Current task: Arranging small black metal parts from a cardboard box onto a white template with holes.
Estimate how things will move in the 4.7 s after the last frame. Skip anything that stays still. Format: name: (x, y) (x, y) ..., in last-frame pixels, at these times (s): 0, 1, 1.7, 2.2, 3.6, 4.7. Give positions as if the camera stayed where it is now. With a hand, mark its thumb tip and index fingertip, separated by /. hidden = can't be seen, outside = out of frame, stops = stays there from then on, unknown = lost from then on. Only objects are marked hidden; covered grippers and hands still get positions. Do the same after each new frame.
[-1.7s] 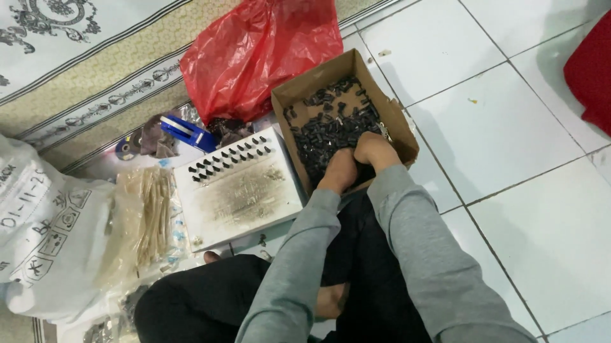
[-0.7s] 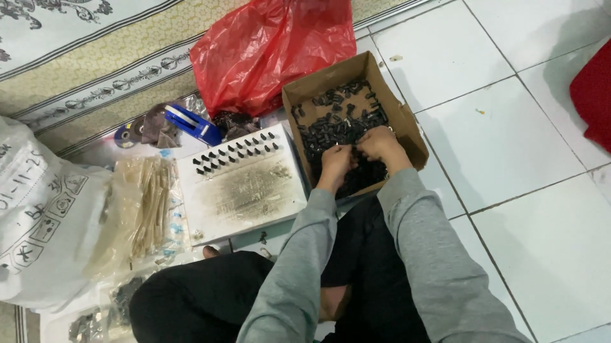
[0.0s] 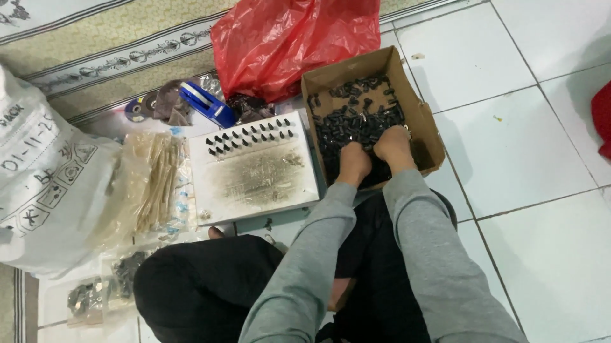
small black metal part: hidden (274, 155) (275, 158) (279, 159) (297, 142) (302, 147)
left hand: (362, 153)/(364, 156) (260, 159)/(267, 157) (264, 160)/(270, 158) (269, 163)/(273, 160) (275, 164)/(274, 148) (286, 161)/(285, 145)
right hand: (383, 139)/(387, 144) (278, 155)/(277, 150) (271, 159)/(267, 157) (275, 161)/(270, 159) (290, 145)/(288, 139) (295, 145)/(293, 131)

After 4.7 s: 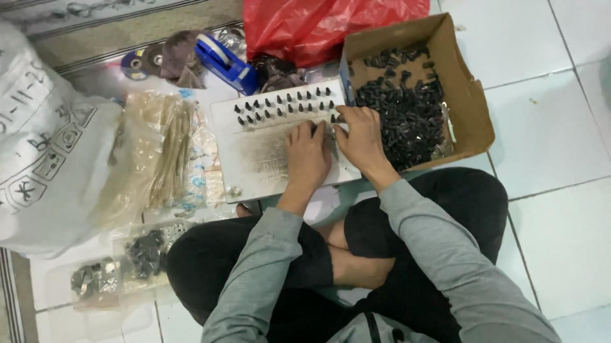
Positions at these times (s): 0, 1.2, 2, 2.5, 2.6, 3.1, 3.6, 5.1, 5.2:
small black metal part: hidden hidden hidden (409, 114) (408, 114) (400, 113) (311, 152) (315, 155) (316, 156)
left hand: (324, 143)/(324, 125) (416, 119)/(425, 104) (423, 118)/(421, 115) (416, 116)/(417, 112) (414, 117)/(415, 113) (408, 112)/(408, 113) (313, 159)/(310, 151) (309, 157)/(313, 155) (311, 157)/(315, 156)
right hand: (336, 126)/(336, 110) (425, 123)/(420, 117) (424, 111)/(419, 116) (413, 122)/(414, 123) (416, 123)/(419, 123) (428, 111)/(426, 106) (363, 143)/(361, 134) (323, 161)/(317, 159) (323, 164)/(317, 159)

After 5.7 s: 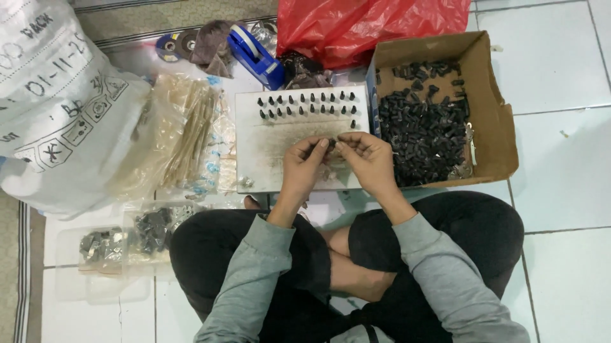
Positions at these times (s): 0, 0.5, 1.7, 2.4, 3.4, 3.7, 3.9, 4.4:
small black metal part: (332, 143) (338, 142) (345, 123) (350, 119) stops
left hand: (325, 140)/(330, 139) (333, 142)/(336, 141) (344, 126)/(344, 115) (347, 139)/(343, 131) (475, 110)/(460, 117) (467, 133)/(464, 131) (452, 124)/(447, 123) (449, 124)/(443, 124)
right hand: (340, 146)/(339, 139) (343, 145)/(340, 147) (353, 155)/(353, 135) (352, 157)/(352, 141) (463, 119)/(458, 122) (464, 125)/(458, 128) (468, 124)/(462, 128) (463, 126)/(457, 131)

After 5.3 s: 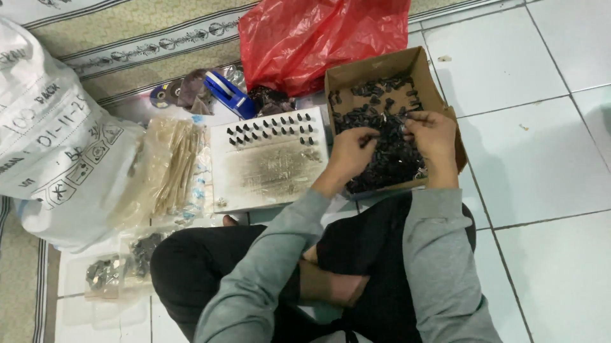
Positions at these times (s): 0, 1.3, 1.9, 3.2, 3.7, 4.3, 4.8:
small black metal part: (373, 138) (268, 144) (272, 145) (271, 146) (274, 145) (276, 147) (274, 142)
left hand: (372, 141)/(377, 133) (271, 148)/(274, 141) (271, 150)/(274, 141) (272, 148)/(278, 141) (273, 148)/(275, 144) (277, 148)/(280, 143) (279, 149)/(280, 139)
right hand: (409, 123)/(410, 117) (284, 146)/(283, 138) (286, 148)/(288, 141) (288, 150)/(287, 141) (286, 146)/(285, 146) (291, 148)/(288, 152) (298, 150)/(296, 148)

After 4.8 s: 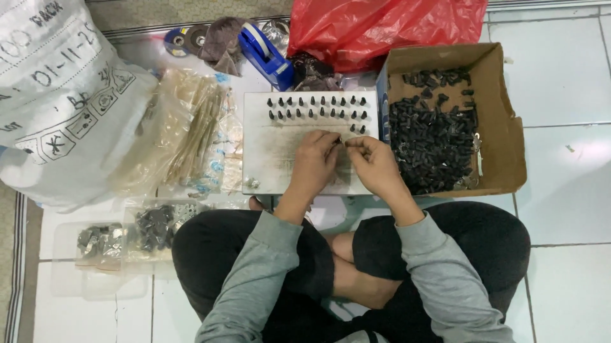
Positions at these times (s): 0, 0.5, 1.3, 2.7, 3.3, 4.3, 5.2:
small black metal part: (338, 141) (342, 127) (341, 124) (334, 115) stops
left hand: (336, 147)/(339, 136) (339, 132)/(339, 123) (340, 130)/(338, 120) (347, 192)/(348, 174) (405, 153)/(405, 153) (409, 142)/(407, 147) (412, 137)/(415, 149)
right hand: (353, 150)/(347, 147) (348, 164)/(349, 134) (350, 162)/(350, 132) (364, 199)/(356, 184) (441, 153)/(443, 147) (422, 151)/(424, 142) (425, 134)/(429, 134)

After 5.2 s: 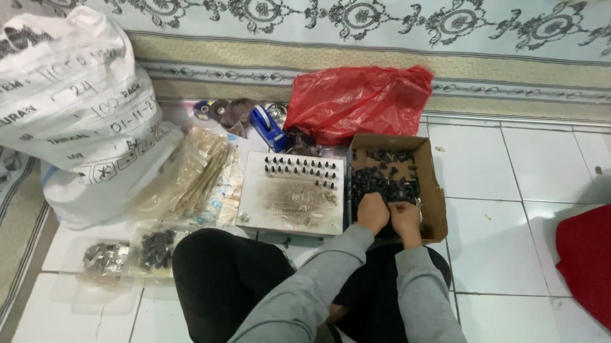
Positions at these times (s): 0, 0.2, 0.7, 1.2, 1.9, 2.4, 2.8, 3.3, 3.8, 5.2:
small black metal part: hidden (374, 199) (314, 197) (313, 196) (315, 196) (315, 198) (316, 197) (308, 193) (308, 180) (317, 173)
left hand: (379, 201)/(380, 211) (373, 200)/(376, 198) (311, 199)/(315, 197) (310, 197)/(314, 195) (312, 198)/(315, 195) (313, 198)/(315, 195) (315, 198)/(317, 195) (308, 198)/(310, 192) (307, 183)/(310, 176) (324, 212)/(325, 204)
right hand: (391, 203)/(394, 204) (393, 197)/(392, 198) (326, 198)/(324, 197) (320, 196)/(318, 196) (321, 197)/(319, 197) (320, 199)/(320, 201) (319, 198)/(316, 203) (322, 196)/(321, 200) (316, 202)/(318, 189) (328, 231)/(325, 213)

